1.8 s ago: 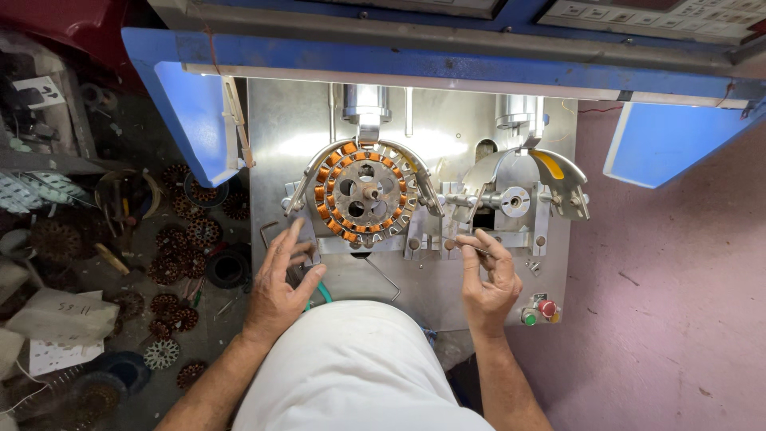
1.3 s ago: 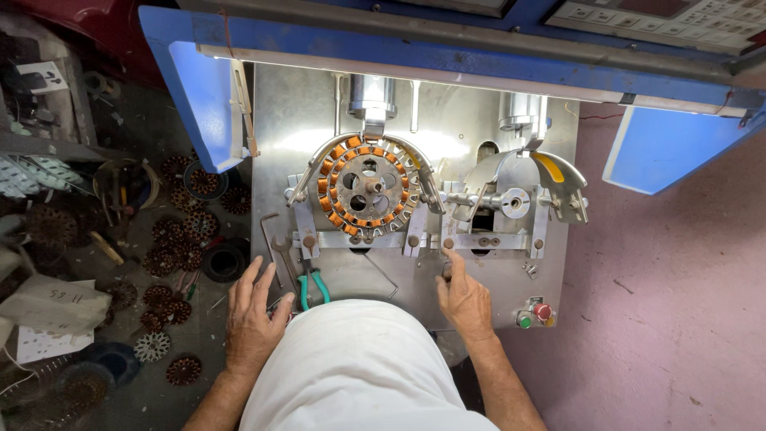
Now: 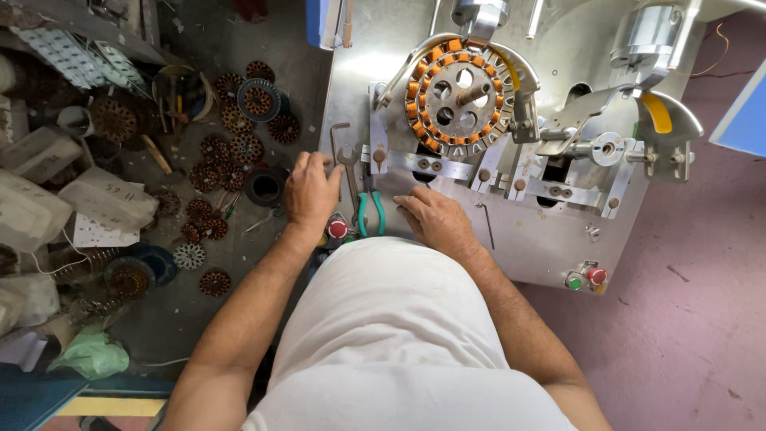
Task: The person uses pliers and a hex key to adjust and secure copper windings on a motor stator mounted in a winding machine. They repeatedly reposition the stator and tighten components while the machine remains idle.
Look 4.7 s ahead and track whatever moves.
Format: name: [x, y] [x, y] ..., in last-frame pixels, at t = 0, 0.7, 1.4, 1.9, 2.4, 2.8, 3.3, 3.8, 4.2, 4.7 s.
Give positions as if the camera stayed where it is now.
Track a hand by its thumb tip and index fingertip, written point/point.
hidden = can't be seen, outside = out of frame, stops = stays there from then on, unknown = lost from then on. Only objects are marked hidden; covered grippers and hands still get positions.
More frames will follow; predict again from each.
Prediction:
large L-shaped hex key: [333, 146] [413, 159] [502, 174] [512, 163] [503, 152] [512, 140] [524, 126] [519, 130] [520, 136] [511, 145]
left hand: [342, 167]/[328, 164] [376, 189]/[375, 187] [442, 186]/[449, 187] [453, 160]/[464, 161] [479, 94]/[497, 95] [488, 88]/[508, 90] [491, 77]/[512, 81] [493, 76]/[513, 82] [497, 70]/[518, 78] [504, 57]/[529, 65]
right hand: [401, 213]/[398, 201] [407, 214]/[406, 196] [494, 200]/[496, 181] [511, 182]/[513, 164] [503, 172]/[508, 152] [507, 161]/[517, 141] [519, 156]/[529, 128] [518, 166]/[524, 137] [521, 180]/[523, 143] [521, 186]/[515, 152]

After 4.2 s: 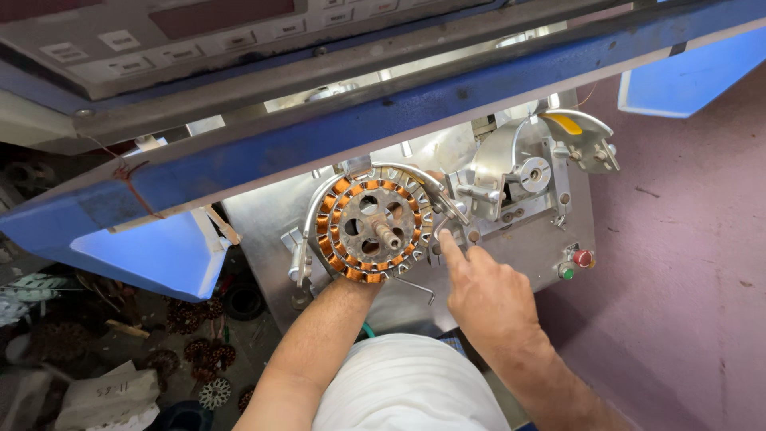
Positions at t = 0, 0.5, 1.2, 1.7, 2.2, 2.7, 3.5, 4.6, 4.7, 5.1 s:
large L-shaped hex key: [438, 230] [436, 241] [430, 235] [428, 232] [428, 233] [435, 249] [433, 242] hidden hidden hidden
right hand: [463, 274]/[446, 231] [466, 277]/[443, 243] [442, 256]/[428, 232] [433, 253]/[426, 231] [443, 267]/[431, 233] [454, 273]/[443, 252] [436, 255]/[437, 237] [431, 254]/[428, 237] stops

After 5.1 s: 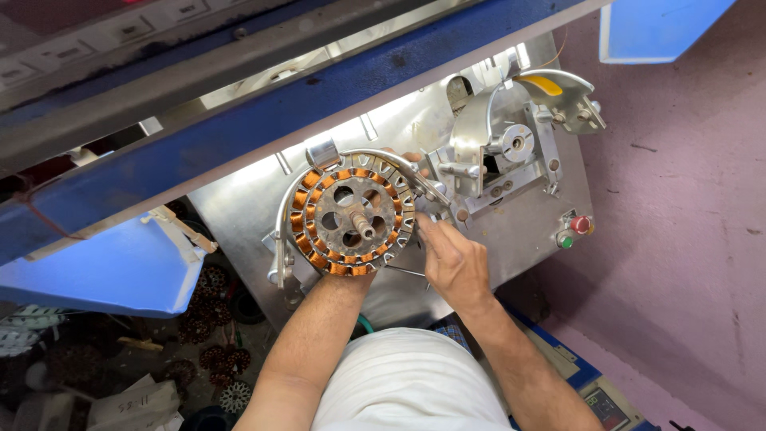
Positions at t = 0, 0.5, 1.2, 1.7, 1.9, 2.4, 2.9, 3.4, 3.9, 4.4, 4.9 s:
left hand: [354, 177]/[386, 154] [352, 177]/[388, 153] [374, 177]/[398, 153] [382, 182]/[403, 156] [384, 183]/[403, 157] [368, 179]/[395, 157] [365, 172]/[392, 155] [356, 173]/[394, 151] [364, 174]/[396, 152] [364, 185]/[393, 155] [355, 175]/[387, 154]
right hand: [427, 235]/[418, 216] [427, 235]/[422, 218] [427, 236]/[422, 217] [426, 232]/[423, 220] [434, 247]/[427, 227] [453, 251]/[437, 221] [439, 252]/[432, 219] [429, 229]/[428, 212] [424, 228]/[428, 217] [436, 251]/[427, 226] [443, 254]/[430, 226]

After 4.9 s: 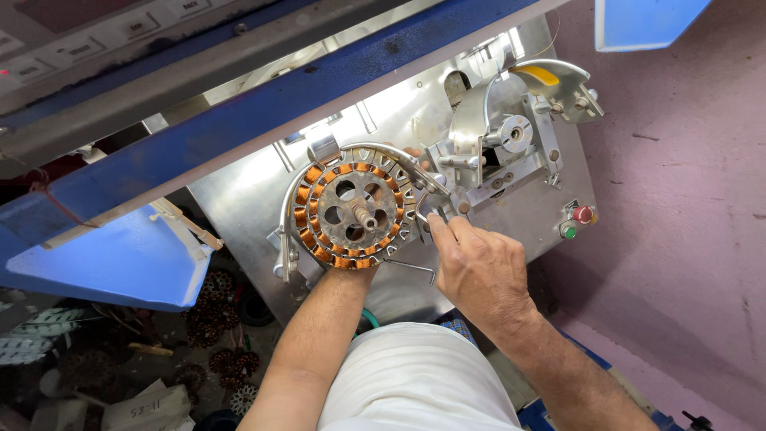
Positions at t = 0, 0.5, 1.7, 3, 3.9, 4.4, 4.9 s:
left hand: [357, 168]/[388, 146] [351, 169]/[382, 149] [359, 171]/[393, 149] [364, 175]/[390, 151] [366, 178]/[383, 155] [368, 183]/[379, 161] [374, 183]/[377, 166]
right hand: [449, 245]/[435, 217] [448, 248]/[446, 232] [451, 236]/[432, 209] [442, 228]/[426, 206] [435, 235]/[424, 208] [429, 221]/[423, 203] [413, 214]/[407, 199]

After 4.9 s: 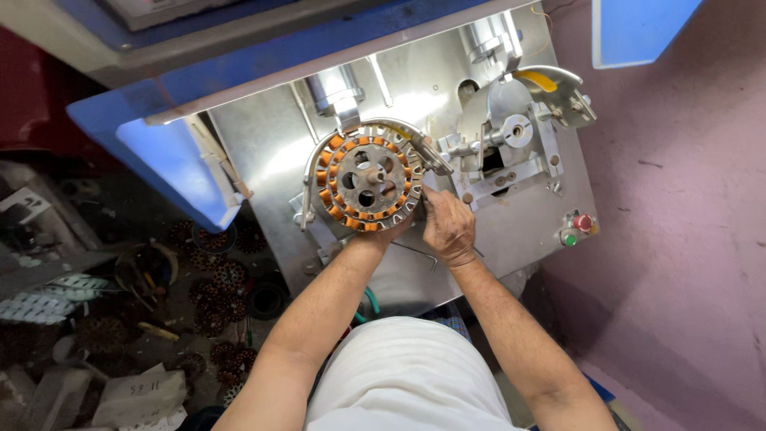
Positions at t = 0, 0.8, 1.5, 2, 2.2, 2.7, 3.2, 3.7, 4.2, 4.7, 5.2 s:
large L-shaped hex key: hidden [365, 267] [343, 240] [344, 241] [344, 247] [348, 239] [338, 237] [344, 249] [354, 252] [350, 276] [349, 245]
left hand: [397, 173]/[403, 160] [277, 241]/[283, 240] [322, 202]/[320, 169] [317, 199]/[318, 164] [321, 204]/[316, 166] [321, 180]/[324, 158] [326, 168]/[334, 143] [331, 172]/[340, 145] [336, 177]/[343, 152] stops
right hand: [428, 199]/[424, 183] [372, 276]/[363, 262] [344, 254]/[339, 240] [342, 256]/[339, 240] [344, 255]/[337, 242] [342, 249]/[337, 232] [337, 245]/[339, 235] [346, 263]/[340, 257] [348, 248]/[337, 262] [346, 240]/[337, 264] [349, 249]/[335, 269]

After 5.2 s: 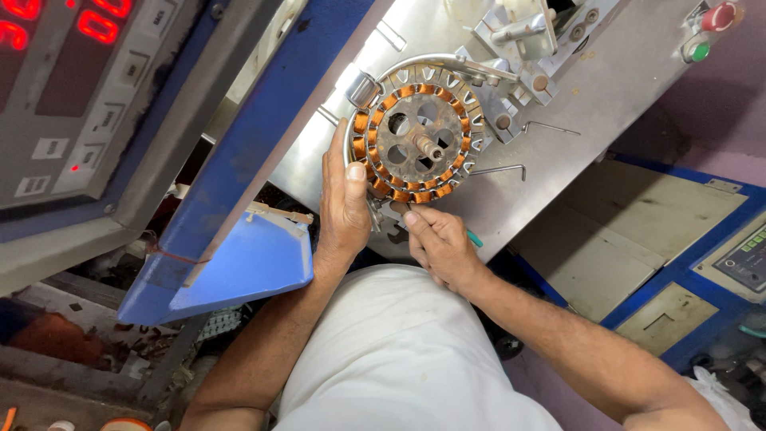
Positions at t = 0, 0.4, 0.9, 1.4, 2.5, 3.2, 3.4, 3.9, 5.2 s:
large L-shaped hex key: [407, 210] [403, 212] [401, 209] [410, 215] [423, 253] [422, 249] [422, 245] [414, 235] [415, 239]
left hand: [354, 168]/[345, 124] [349, 174]/[347, 123] [349, 168]/[340, 120] [349, 168]/[347, 119] [351, 172]/[348, 125] [348, 165]/[344, 123] [346, 165]/[343, 122] [339, 159]/[337, 118] [346, 162]/[343, 118]
right hand: [409, 215]/[405, 239] [402, 220]/[405, 208] [400, 217]/[403, 205] [412, 229]/[408, 221] [401, 222]/[403, 243] [404, 209]/[398, 235] [404, 217]/[400, 236] [404, 219]/[390, 212] [402, 219]/[394, 229]

